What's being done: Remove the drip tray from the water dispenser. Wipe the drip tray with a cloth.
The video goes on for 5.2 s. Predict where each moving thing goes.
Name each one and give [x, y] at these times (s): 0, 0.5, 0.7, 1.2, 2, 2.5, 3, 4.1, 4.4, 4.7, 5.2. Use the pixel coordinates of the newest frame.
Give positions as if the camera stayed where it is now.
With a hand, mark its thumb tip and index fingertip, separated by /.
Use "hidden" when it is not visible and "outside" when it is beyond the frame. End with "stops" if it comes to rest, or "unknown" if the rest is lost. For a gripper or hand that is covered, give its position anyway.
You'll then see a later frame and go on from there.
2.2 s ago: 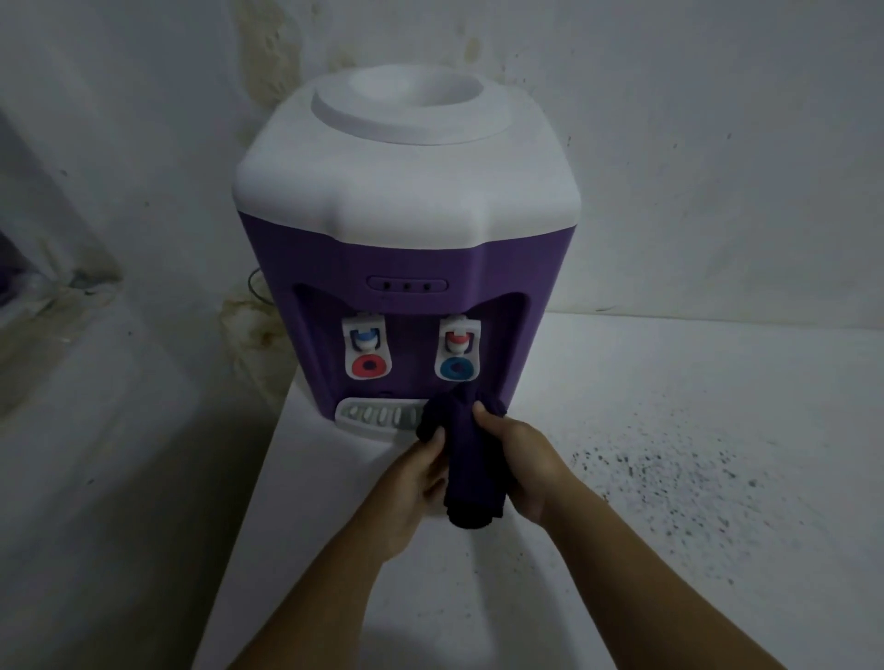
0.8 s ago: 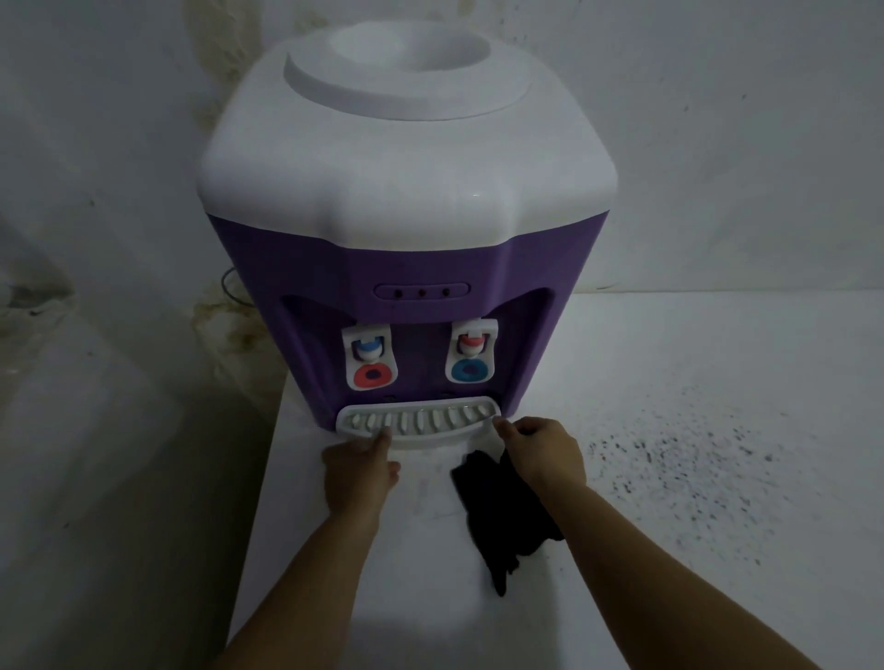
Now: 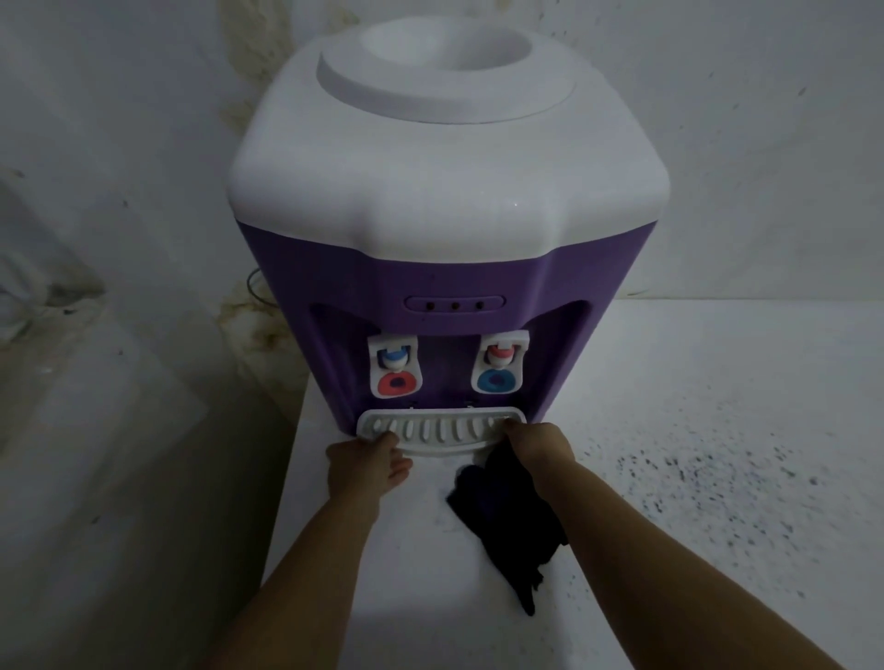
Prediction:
dark purple cloth: [507, 518] [537, 526] [575, 539] [757, 549] [803, 547] [792, 535] [793, 538] [789, 537] [783, 536] [793, 533] [784, 538]
white slotted drip tray: [442, 430] [464, 448] [506, 453] [661, 472] [707, 468] [710, 467] [709, 467] [712, 468] [725, 468] stops
left hand: [398, 439]/[385, 445] [411, 450]/[424, 462] [446, 461]/[466, 469] [592, 471]/[616, 484] [674, 471]/[626, 427] [705, 497]/[672, 441] [699, 492]/[672, 438] [702, 482]/[677, 429] [735, 481]/[697, 432] stops
right hand: [507, 418]/[514, 437] [538, 436]/[535, 457] [581, 452]/[575, 474] [787, 483]/[790, 492] [812, 458]/[804, 455] [774, 443]/[772, 440] [785, 453]/[779, 457] [783, 463]/[769, 454] [784, 470]/[768, 456] [793, 456]/[774, 458] [764, 459]/[765, 466]

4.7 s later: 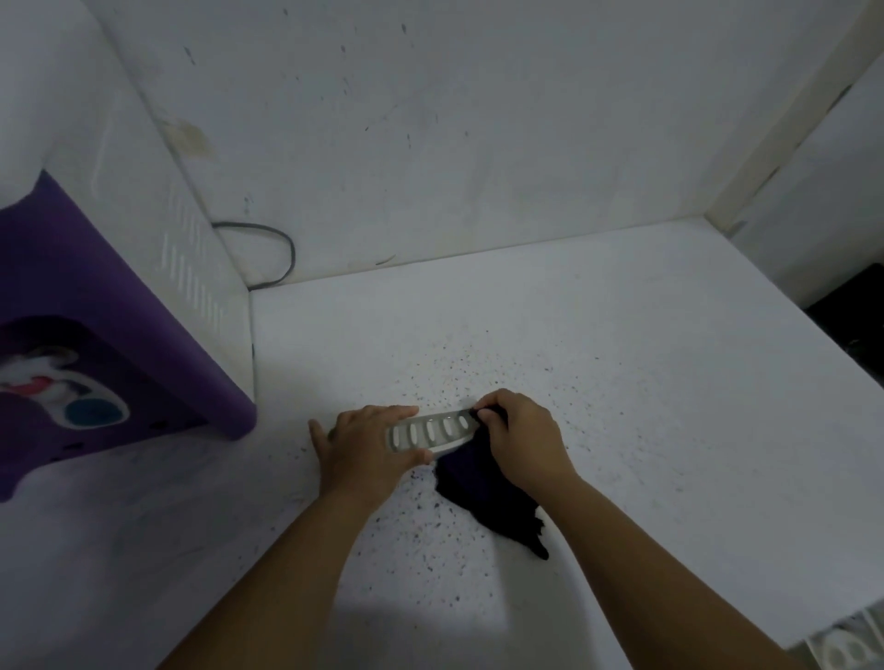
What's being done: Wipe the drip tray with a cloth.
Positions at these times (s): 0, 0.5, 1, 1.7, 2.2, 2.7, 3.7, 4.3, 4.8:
dark purple cloth: [488, 481] [484, 487] [486, 485] [482, 484] [465, 486] [465, 482] [470, 482] [454, 488] [453, 489]
right hand: [486, 406]/[477, 410] [470, 413]/[470, 420] [480, 416]/[469, 400] [487, 426]/[476, 415] [460, 407]/[460, 400] [452, 413]/[457, 408] [465, 416]/[456, 407] [440, 420]/[439, 417] [440, 430]/[436, 419]

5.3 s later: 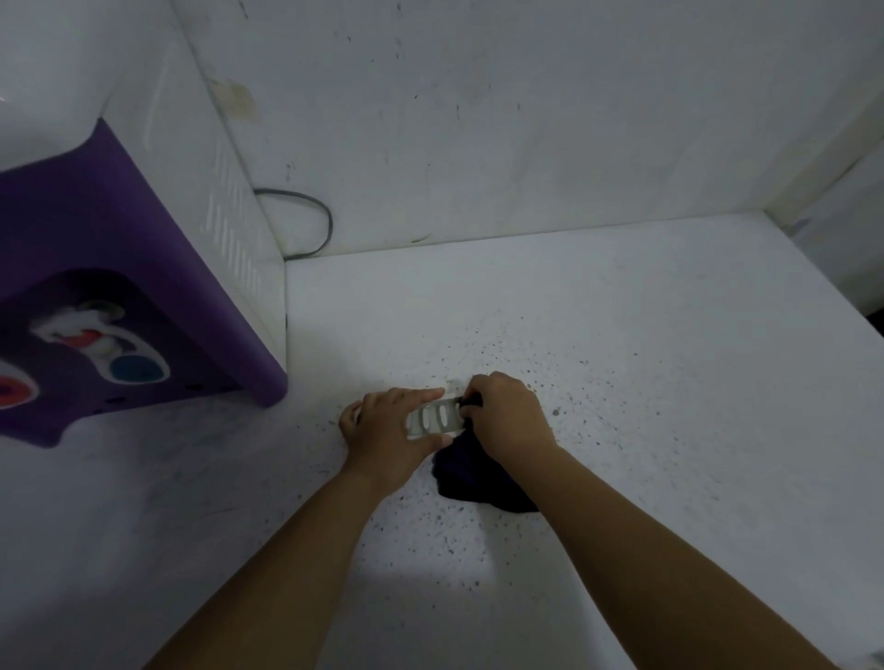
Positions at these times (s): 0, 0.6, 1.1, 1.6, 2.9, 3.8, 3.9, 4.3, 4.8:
dark purple cloth: [477, 472] [474, 467] [463, 471] [459, 472] [450, 472] [458, 466] [446, 464] [438, 474] [433, 477]
left hand: [451, 431]/[440, 387] [436, 421]/[434, 385] [433, 440]/[428, 394] [440, 433]/[433, 389] [431, 441]/[423, 387] [397, 438]/[381, 391] [393, 435]/[383, 393] [393, 435]/[388, 401] [392, 434]/[389, 403]
right hand: [468, 400]/[470, 398] [453, 401]/[456, 397] [453, 405]/[450, 402] [456, 401]/[454, 397] [439, 402]/[434, 391] [434, 398]/[428, 401] [423, 397]/[419, 401] [423, 411]/[421, 399] [422, 412]/[418, 401]

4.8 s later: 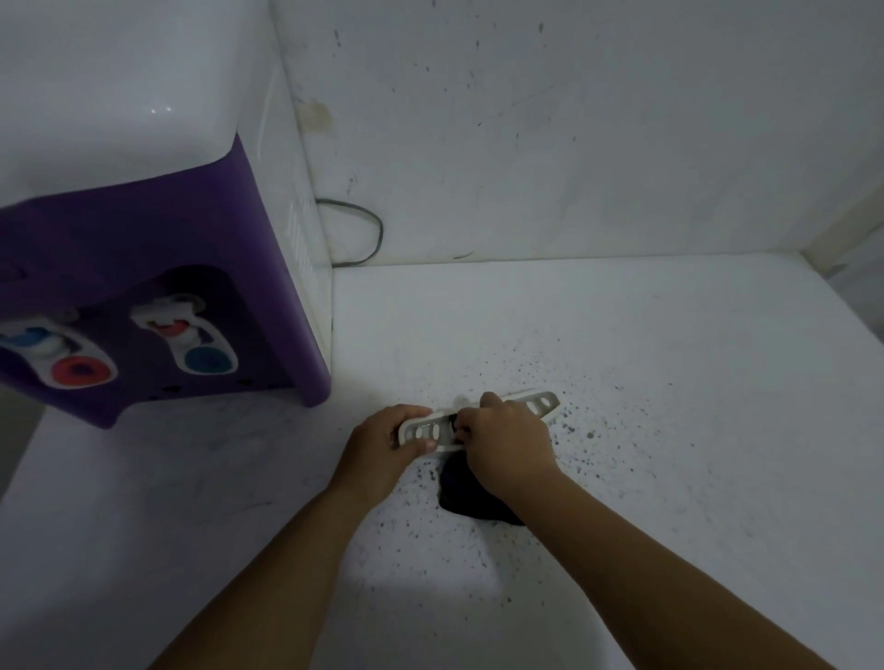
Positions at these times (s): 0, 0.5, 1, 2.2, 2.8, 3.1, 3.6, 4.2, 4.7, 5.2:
dark purple cloth: [472, 489] [474, 485] [462, 483] [462, 485] [450, 478] [443, 482] [446, 478] [457, 474] [434, 479] [504, 466]
left hand: [432, 443]/[431, 413] [431, 441]/[431, 411] [431, 445]/[426, 409] [425, 447]/[425, 409] [409, 432]/[418, 406] [406, 432]/[418, 405] [407, 429]/[416, 406] [396, 421]/[413, 404] [396, 423]/[419, 401] [459, 439]/[447, 414]
right hand: [465, 424]/[460, 413] [466, 415]/[469, 403] [451, 419]/[451, 412] [450, 416]/[445, 413] [434, 413]/[433, 405] [426, 414]/[427, 407] [433, 413]/[435, 404] [431, 416]/[431, 414] [409, 415]/[414, 410] [535, 415]/[541, 414]

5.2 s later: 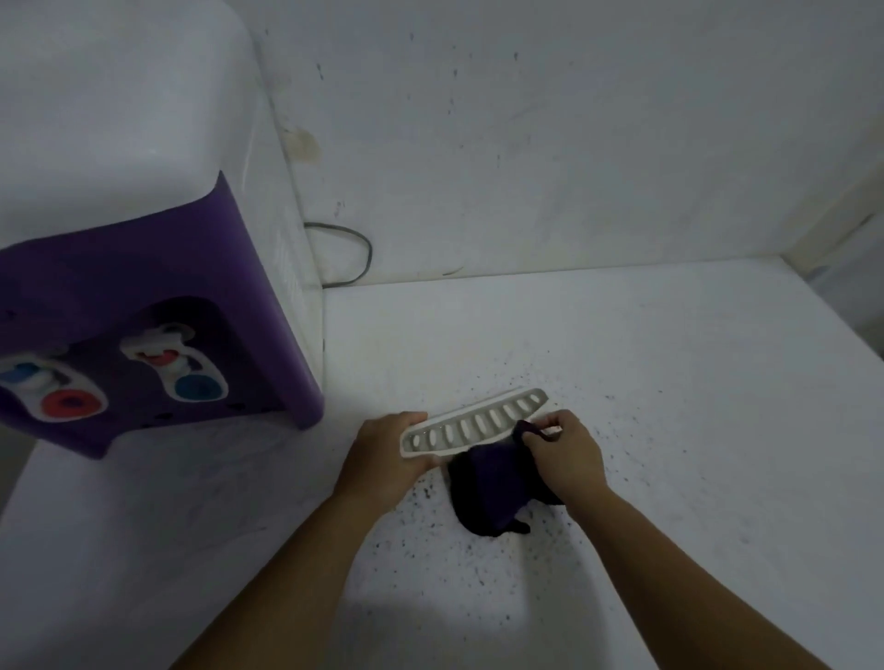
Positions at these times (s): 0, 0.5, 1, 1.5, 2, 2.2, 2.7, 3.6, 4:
dark purple cloth: [497, 481] [510, 493] [472, 493] [448, 493] [453, 498] stops
white slotted drip tray: [474, 426] [482, 424] [490, 428] [496, 437] stops
left hand: [451, 456]/[439, 431] [501, 486]/[489, 461] [431, 447]/[435, 463] [447, 428]/[450, 416] [443, 422]/[442, 423] [440, 429]/[443, 423] [467, 416]/[461, 421] [446, 449]/[456, 439] [469, 417]/[476, 417]
right hand: [526, 429]/[532, 427] [523, 438]/[511, 370] [519, 444]/[526, 400] [525, 457]/[528, 405] stops

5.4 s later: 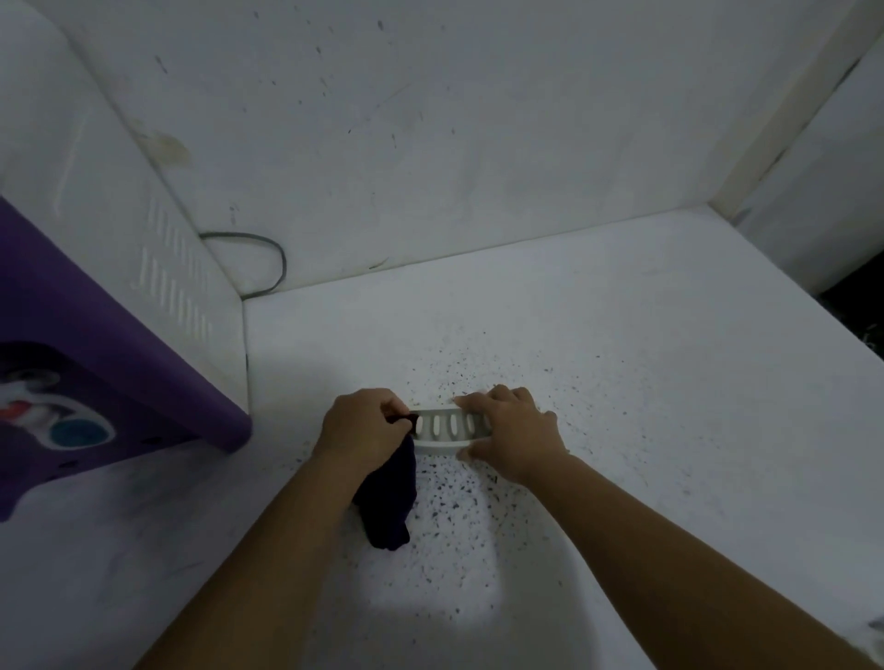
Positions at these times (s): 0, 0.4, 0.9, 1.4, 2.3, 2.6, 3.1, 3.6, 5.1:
dark purple cloth: [388, 486] [403, 493] [400, 493] [404, 498] [419, 490] [416, 496] [414, 491] [412, 495] [422, 498]
left hand: [406, 417]/[408, 413] [394, 408]/[405, 408] [405, 405]/[404, 410] [403, 413]/[407, 412] [418, 407]/[424, 416] [420, 416]/[418, 423] [435, 415]/[443, 409] [435, 451]/[444, 412] [437, 454]/[451, 444]
right hand: [459, 446]/[457, 390] [457, 445]/[457, 391] [455, 445]/[457, 390] [456, 445]/[456, 389] [455, 443]/[456, 388] [454, 445]/[455, 390] [452, 443]/[455, 390] [453, 444]/[456, 391] [491, 449]/[478, 398]

